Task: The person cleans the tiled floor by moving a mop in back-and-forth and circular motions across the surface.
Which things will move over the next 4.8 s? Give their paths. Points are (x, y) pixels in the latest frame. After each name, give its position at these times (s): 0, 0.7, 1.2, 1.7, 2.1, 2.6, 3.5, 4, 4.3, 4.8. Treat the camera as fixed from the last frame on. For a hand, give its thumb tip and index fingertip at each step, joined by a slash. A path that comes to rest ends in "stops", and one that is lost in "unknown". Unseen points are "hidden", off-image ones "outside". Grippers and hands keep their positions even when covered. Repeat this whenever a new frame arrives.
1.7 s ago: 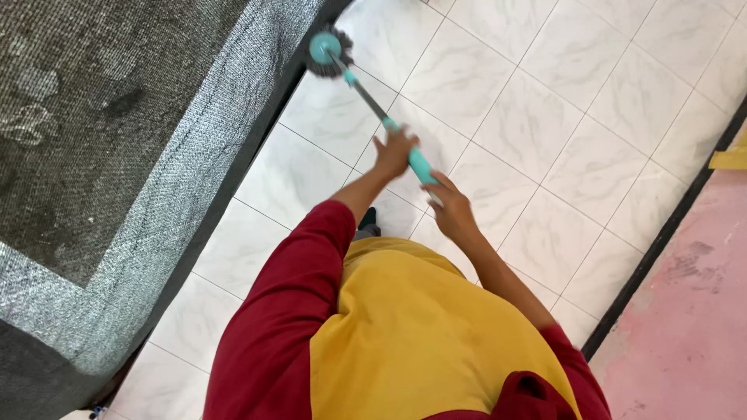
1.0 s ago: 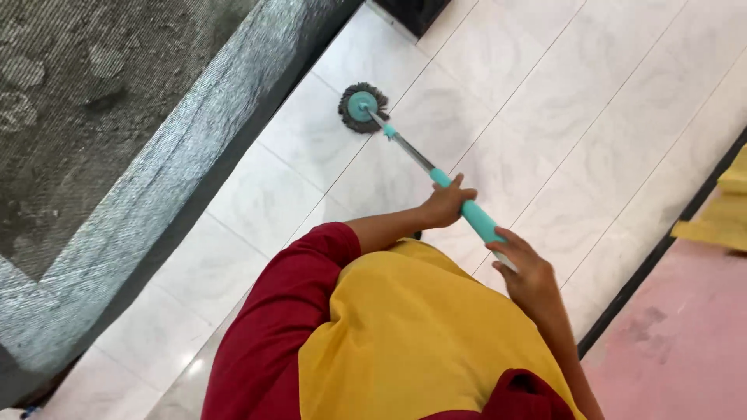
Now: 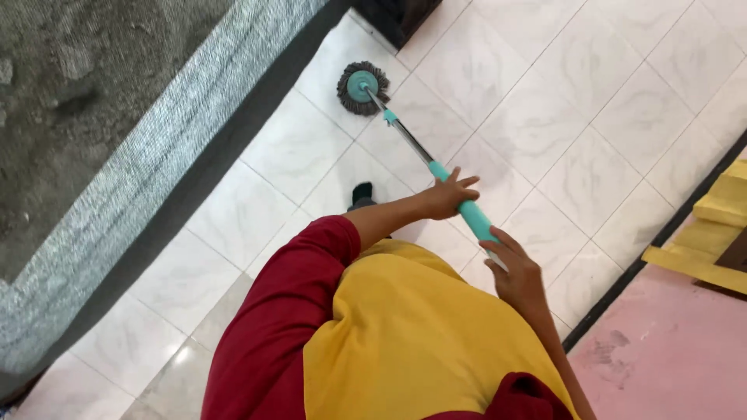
teal spin mop with gray round head: (420, 149) (411, 85) (504, 138) (504, 62) (466, 16) outside outside outside outside outside
left hand: (457, 207)/(473, 200) (438, 142)/(449, 131) (509, 194)/(524, 191) (486, 110)/(500, 85) (436, 87)/(434, 62) (415, 36)/(432, 43) outside outside (517, 10)/(539, 3) outside
right hand: (485, 261)/(482, 241) (467, 182)/(464, 165) (541, 247)/(547, 228) (488, 152)/(509, 107) (419, 95)/(424, 52) (409, 43)/(414, 21) outside outside (473, 32)/(470, 1) outside

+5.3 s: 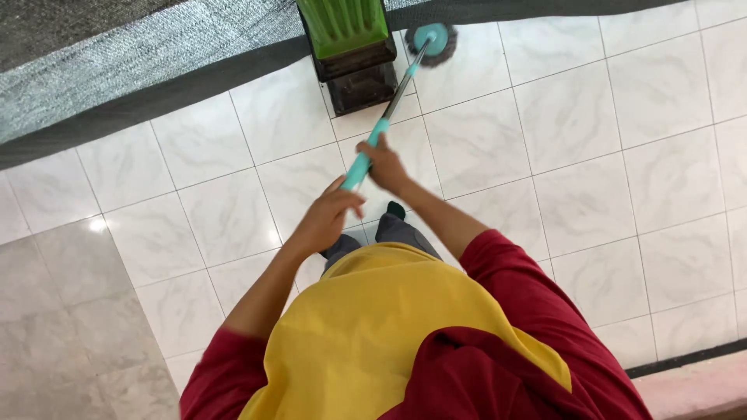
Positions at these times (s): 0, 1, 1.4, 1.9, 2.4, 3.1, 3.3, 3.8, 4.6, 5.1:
teal spin mop with gray round head: (389, 111) (372, 175) (393, 196) (490, 109) (499, 129) (547, 55) (522, 55) (506, 32) outside (534, 39)
left hand: (339, 209)/(361, 208) (308, 261)/(323, 255) (315, 276)/(337, 261) (443, 185)/(468, 179) (443, 218)/(466, 205) (492, 134)/(523, 124) (458, 130)/(492, 113) (441, 92)/(471, 74) (570, 68)/(606, 52) (505, 132)/(535, 115)
right hand: (367, 163)/(358, 150) (342, 210)/(340, 192) (349, 220)/(352, 206) (445, 145)/(444, 134) (434, 182)/(431, 161) (488, 106)/(486, 88) (454, 104)/(452, 82) (436, 97)/(435, 73) (556, 54)/(552, 42) (479, 106)/(477, 92)

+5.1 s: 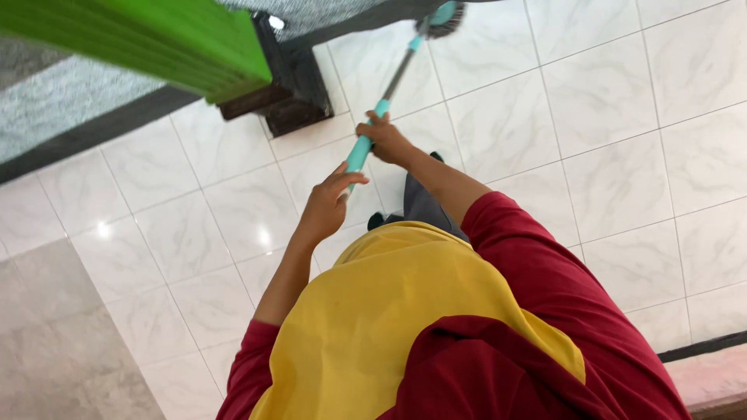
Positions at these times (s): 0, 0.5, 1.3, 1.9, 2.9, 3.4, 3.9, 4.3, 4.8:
teal spin mop with gray round head: (389, 92) (302, 186) (486, 153) (568, 145) (668, 101) (672, 39) (691, 14) outside outside
left hand: (342, 195)/(365, 181) (244, 307)/(256, 277) (406, 213)/(433, 203) (507, 215)/(543, 204) (598, 169)/(643, 165) (595, 98)/(629, 100) (619, 58)/(658, 59) (649, 63)/(687, 65) (704, 53)/(745, 30)
right hand: (368, 146)/(360, 134) (289, 230)/(279, 224) (433, 176)/(433, 163) (488, 174)/(494, 156) (550, 155)/(558, 138) (572, 90)/(580, 76) (557, 77)/(575, 55) (600, 72)/(616, 48) (661, 50)/(686, 13)

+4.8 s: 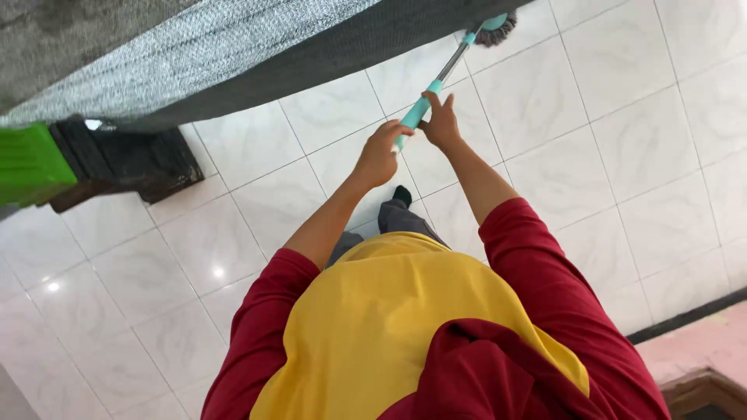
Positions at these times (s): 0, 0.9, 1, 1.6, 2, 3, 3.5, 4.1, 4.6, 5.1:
teal spin mop with gray round head: (442, 75) (307, 250) (311, 248) (419, 191) (466, 143) (378, 221) (459, 213) (430, 234) (396, 140) (398, 175)
left hand: (390, 151)/(410, 133) (330, 368)/(327, 339) (333, 370)/(331, 336) (395, 301)/(399, 252) (435, 235)/(443, 198) (427, 332)/(413, 303) (440, 328)/(444, 293) (445, 366)/(455, 342) (424, 250)/(431, 224) (435, 303)/(435, 268)
right hand: (418, 125)/(426, 95) (325, 276)/(311, 279) (333, 276)/(319, 274) (402, 225)/(393, 213) (441, 178)/(432, 162) (387, 250)/(376, 250) (434, 246)/(425, 232) (417, 263)/(403, 257) (400, 182)/(388, 176) (405, 222)/(391, 222)

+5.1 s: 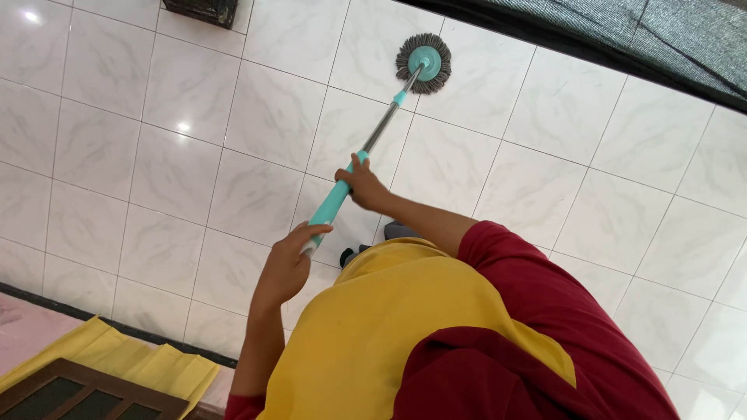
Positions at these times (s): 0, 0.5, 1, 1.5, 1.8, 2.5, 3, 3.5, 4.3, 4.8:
teal spin mop with gray round head: (370, 142) (383, 130) (388, 134) (398, 149) (338, 243) (367, 247) (550, 179) (615, 187) (461, 207) (535, 270)
left hand: (305, 253)/(328, 226) (328, 238)/(347, 213) (337, 238)/(358, 211) (355, 254)/(379, 235) (270, 375)/(276, 343) (295, 367)/(306, 333) (473, 244)/(502, 223) (536, 212)/(557, 199) (451, 332)/(445, 291) (493, 375)/(509, 332)
right hand: (349, 191)/(338, 181) (364, 175)/(352, 168) (371, 173)/(359, 164) (383, 187)/(376, 172) (316, 278)/(311, 259) (340, 273)/(337, 261) (494, 196)/(499, 182) (558, 188)/(559, 176) (428, 229)/(420, 221) (483, 281)/(485, 264)

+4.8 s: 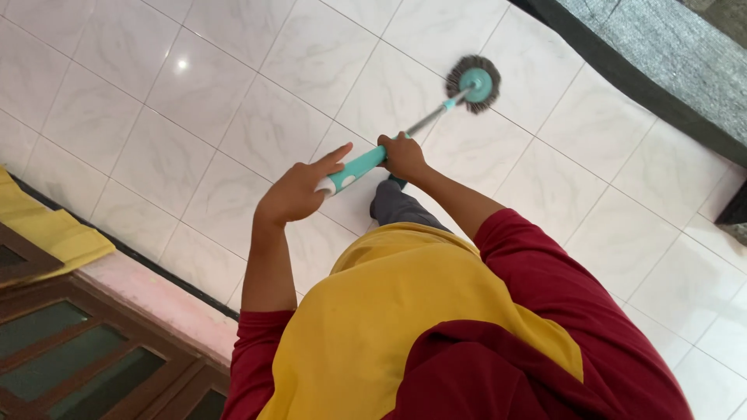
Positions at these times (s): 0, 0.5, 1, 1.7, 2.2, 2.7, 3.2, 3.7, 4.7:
teal spin mop with gray round head: (412, 129) (453, 185) (566, 148) (614, 181) (665, 159) (626, 206) (614, 270) (725, 232) outside
left hand: (324, 190)/(348, 141) (368, 251)/(395, 209) (513, 216)/(556, 185) (561, 237)/(611, 201) (610, 212)/(651, 190) (574, 268)/(604, 249) (563, 345)/(604, 310) (694, 300)/(746, 286) outside
right hand: (376, 166)/(382, 148) (407, 207)/(412, 191) (499, 172)/(504, 156) (525, 207)/(535, 187) (583, 180)/(590, 164) (547, 217)/(557, 203) (533, 270)/(540, 259) (624, 234)/(636, 224) (705, 240)/(710, 233)

